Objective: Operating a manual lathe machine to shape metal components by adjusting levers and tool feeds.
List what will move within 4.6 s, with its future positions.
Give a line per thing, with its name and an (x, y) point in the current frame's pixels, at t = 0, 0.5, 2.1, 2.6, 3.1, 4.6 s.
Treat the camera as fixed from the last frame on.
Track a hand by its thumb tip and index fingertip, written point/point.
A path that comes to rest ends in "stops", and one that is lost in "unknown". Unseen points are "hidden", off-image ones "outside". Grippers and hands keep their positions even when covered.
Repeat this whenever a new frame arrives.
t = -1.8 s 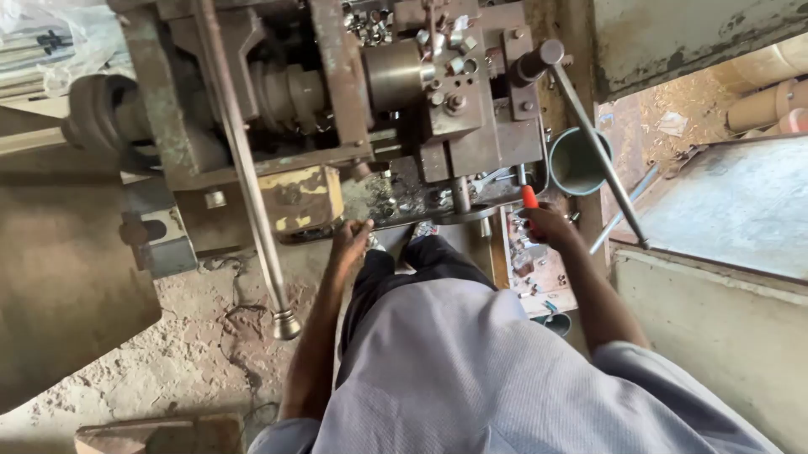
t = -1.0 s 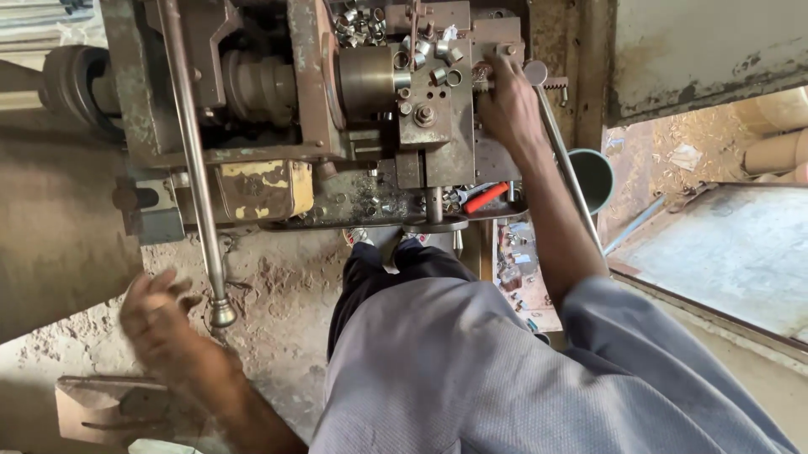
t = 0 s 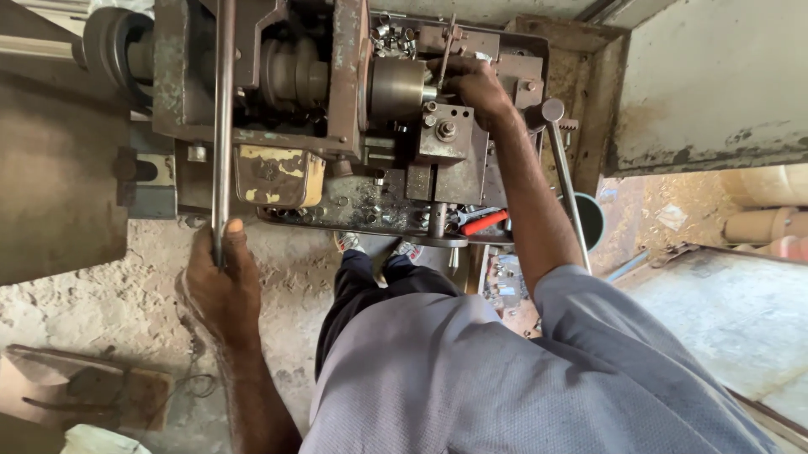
long steel lever with ball knob: (223, 101) (225, 106) (240, 116) (240, 116) (240, 116) (196, 95)
lathe feed handwheel: (437, 240) (437, 240) (437, 240) (437, 240) (437, 240) (445, 255)
left hand: (236, 227)/(229, 234) (242, 222)/(226, 236) (91, 43)/outside unknown
right hand: (450, 83)/(434, 67) (457, 72)/(459, 60) (557, 196)/(590, 170) (568, 199)/(589, 186) (494, 202)/(514, 200) (415, 255)/(411, 247)

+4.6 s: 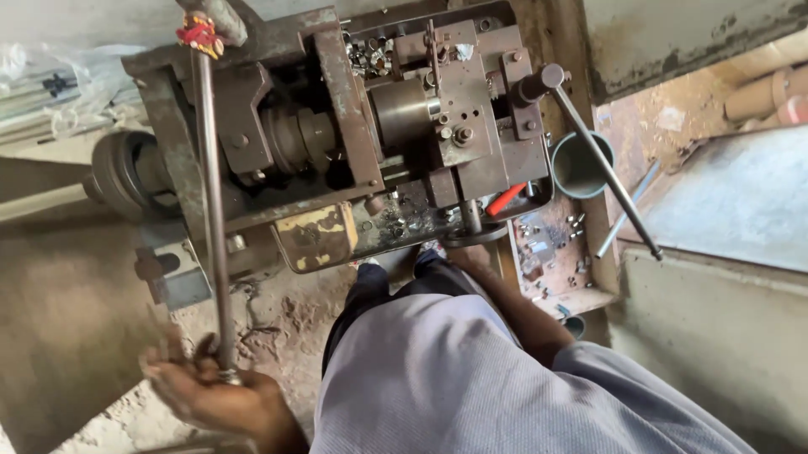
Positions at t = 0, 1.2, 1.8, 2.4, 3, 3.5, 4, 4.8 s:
long steel lever with ball knob: (213, 202) (204, 190) (201, 202) (192, 197) (189, 200) (188, 203) stops
left hand: (155, 372)/(150, 348) (147, 338)/(110, 351) (84, 366)/(69, 373) (85, 371)/(77, 358) (82, 361)/(78, 356) (86, 361)/(73, 360) (86, 361)/(72, 360) (91, 365)/(74, 364)
right hand: (446, 244)/(439, 237) (456, 253)/(451, 245) (448, 255)/(452, 254) (507, 258)/(508, 267) (488, 267)/(481, 260) (505, 246)/(506, 241) (459, 259)/(458, 265) (527, 226)/(505, 259)

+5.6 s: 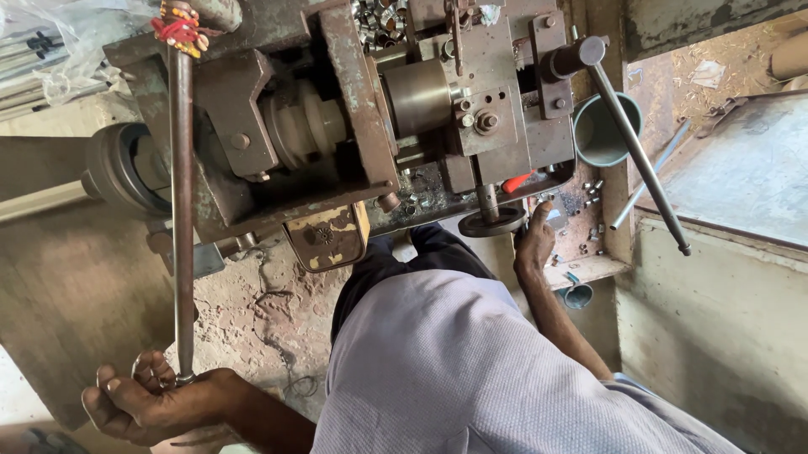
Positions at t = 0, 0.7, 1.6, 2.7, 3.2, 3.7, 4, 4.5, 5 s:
left hand: (106, 383)/(90, 379) (104, 375)/(86, 370) (97, 381)/(74, 385) (109, 377)/(89, 374) (107, 379)/(94, 367) (143, 376)/(137, 362) (158, 380)/(147, 366) (141, 359)/(126, 365) (103, 380)/(84, 374)
right hand: (550, 205)/(529, 237) (515, 228)/(511, 235) (508, 229)/(515, 233) (541, 205)/(518, 235) (491, 223)/(491, 232) (490, 224)/(482, 211) (456, 239)/(457, 233) (456, 239)/(459, 245) (465, 243)/(467, 244)

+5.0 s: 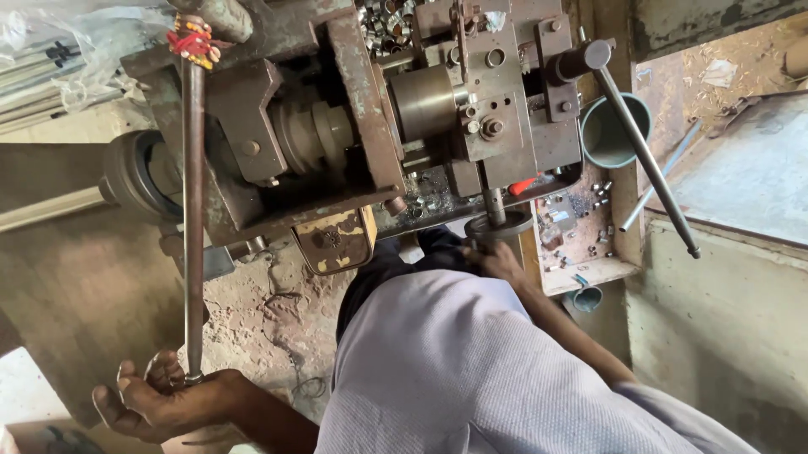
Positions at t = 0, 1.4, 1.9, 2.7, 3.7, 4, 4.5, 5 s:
left hand: (117, 384)/(99, 378) (125, 382)/(105, 379) (129, 380)/(109, 371) (122, 380)/(95, 378) (124, 386)/(107, 373) (128, 384)/(105, 378) (153, 384)/(125, 382) (114, 390)/(88, 387)
right hand: (470, 246)/(473, 247) (470, 238)/(481, 241) (472, 247)/(472, 242) (470, 239)/(473, 238) (546, 204)/(524, 239) (472, 233)/(480, 246) (462, 241)/(470, 241) (497, 249)/(495, 246)

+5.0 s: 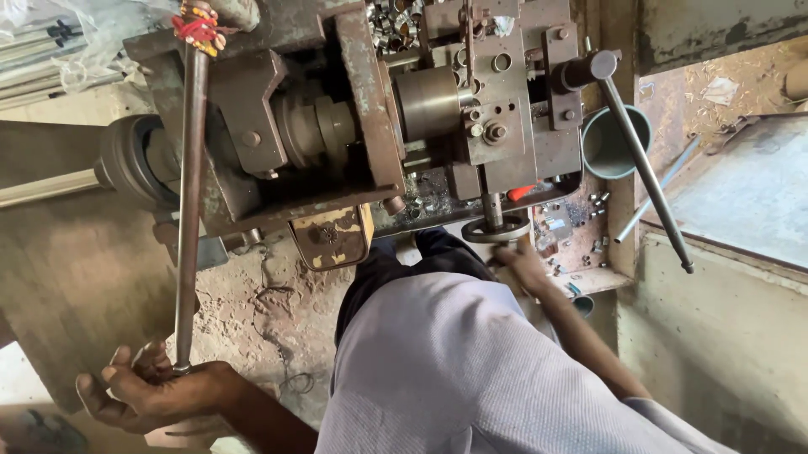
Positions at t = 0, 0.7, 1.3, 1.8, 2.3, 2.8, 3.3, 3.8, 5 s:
left hand: (108, 372)/(81, 367) (110, 370)/(87, 362) (111, 372)/(89, 361) (118, 365)/(102, 348) (133, 352)/(138, 347) (107, 370)/(78, 364) (115, 371)/(88, 360) (117, 368)/(91, 359) (107, 372)/(84, 362)
right hand: (499, 251)/(496, 249) (540, 217)/(514, 245) (546, 215)/(521, 247) (515, 240)/(510, 247) (482, 232)/(477, 230) (468, 243)/(469, 239) (552, 217)/(524, 245) (554, 215)/(526, 242) (459, 249)/(469, 251)

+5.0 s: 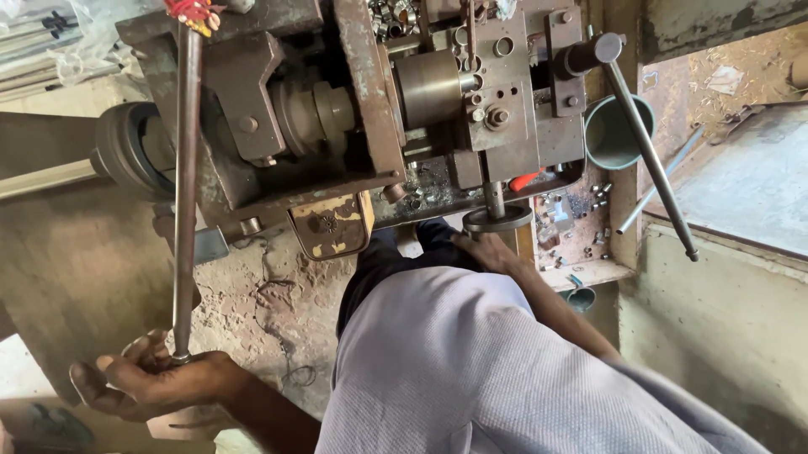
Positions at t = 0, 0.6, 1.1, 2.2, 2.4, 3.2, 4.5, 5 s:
left hand: (100, 366)/(76, 356) (104, 360)/(79, 354) (108, 360)/(81, 356) (115, 362)/(92, 348) (126, 360)/(109, 346) (103, 362)/(78, 355) (106, 351)/(82, 343) (113, 365)/(100, 349)
right hand: (458, 241)/(468, 243) (511, 221)/(502, 239) (547, 204)/(513, 223) (474, 242)/(462, 233) (498, 224)/(486, 214) (528, 215)/(511, 240) (513, 230)/(508, 239) (477, 224)/(464, 221)

